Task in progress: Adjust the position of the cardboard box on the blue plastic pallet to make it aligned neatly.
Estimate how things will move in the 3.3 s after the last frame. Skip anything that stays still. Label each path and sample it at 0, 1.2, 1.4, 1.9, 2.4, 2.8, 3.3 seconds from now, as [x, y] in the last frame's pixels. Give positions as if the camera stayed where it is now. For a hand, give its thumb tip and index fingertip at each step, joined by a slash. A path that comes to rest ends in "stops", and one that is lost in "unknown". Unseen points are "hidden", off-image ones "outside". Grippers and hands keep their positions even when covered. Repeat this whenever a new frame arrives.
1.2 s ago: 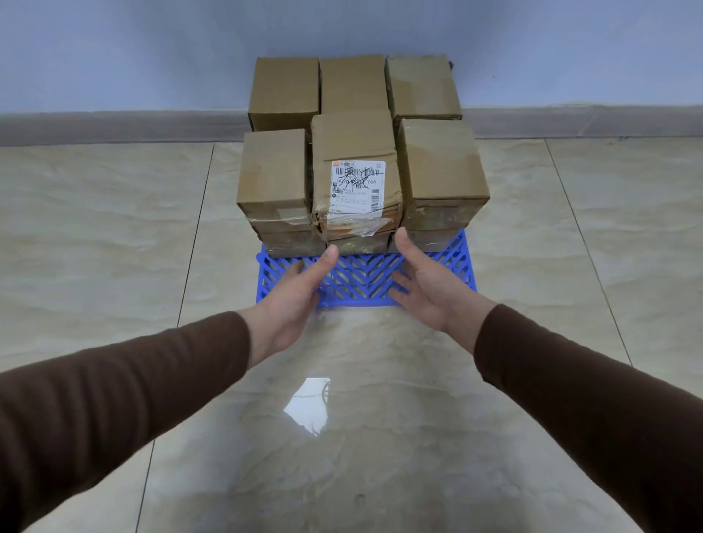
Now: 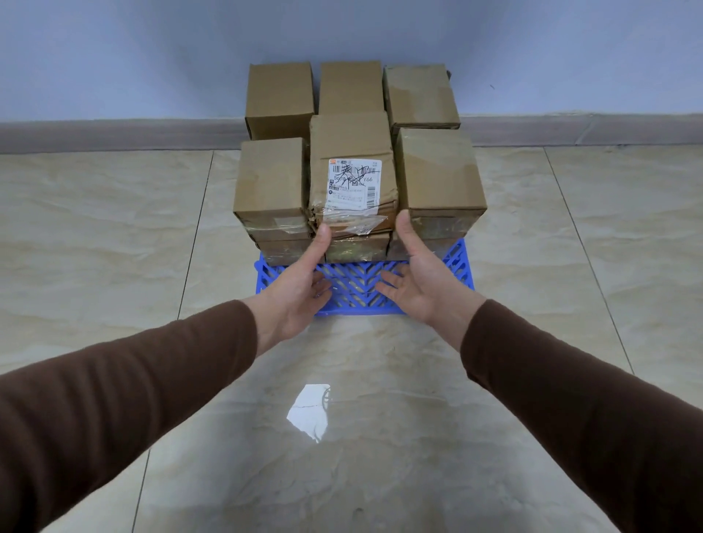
left hand: [331, 226]/[325, 247] [257, 176]/[278, 190] [255, 173]/[274, 188] [240, 95]/[226, 92] [263, 105]/[276, 99] [265, 105]/[271, 99] [259, 108]/[233, 101]
right hand: [395, 210]/[395, 237] [470, 192]/[455, 202] [471, 191]/[450, 201] [479, 98]/[485, 111] [440, 93]/[429, 121] [439, 92]/[428, 120] [456, 100]/[459, 116]

